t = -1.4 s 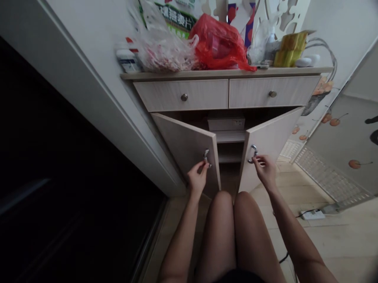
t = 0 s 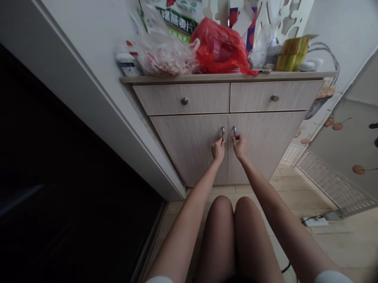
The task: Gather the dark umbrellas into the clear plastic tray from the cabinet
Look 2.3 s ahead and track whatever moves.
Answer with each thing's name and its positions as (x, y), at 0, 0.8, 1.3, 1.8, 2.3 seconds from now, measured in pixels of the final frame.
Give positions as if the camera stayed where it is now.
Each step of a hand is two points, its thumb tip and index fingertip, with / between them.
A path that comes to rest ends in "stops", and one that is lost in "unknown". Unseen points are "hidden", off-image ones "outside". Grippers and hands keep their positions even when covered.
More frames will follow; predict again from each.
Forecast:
light wood cabinet door: (196, 149) (196, 149) (196, 149) (196, 149) (193, 157)
light wood cabinet door: (261, 146) (261, 146) (261, 146) (262, 147) (267, 154)
left hand: (223, 142)/(224, 139) (204, 152)/(208, 144) (212, 153)/(214, 145) (225, 138)/(222, 134) (218, 155)/(212, 147)
right hand: (234, 136)/(234, 139) (251, 152)/(247, 139) (249, 150)/(246, 140) (233, 136)/(234, 135) (248, 156)/(247, 154)

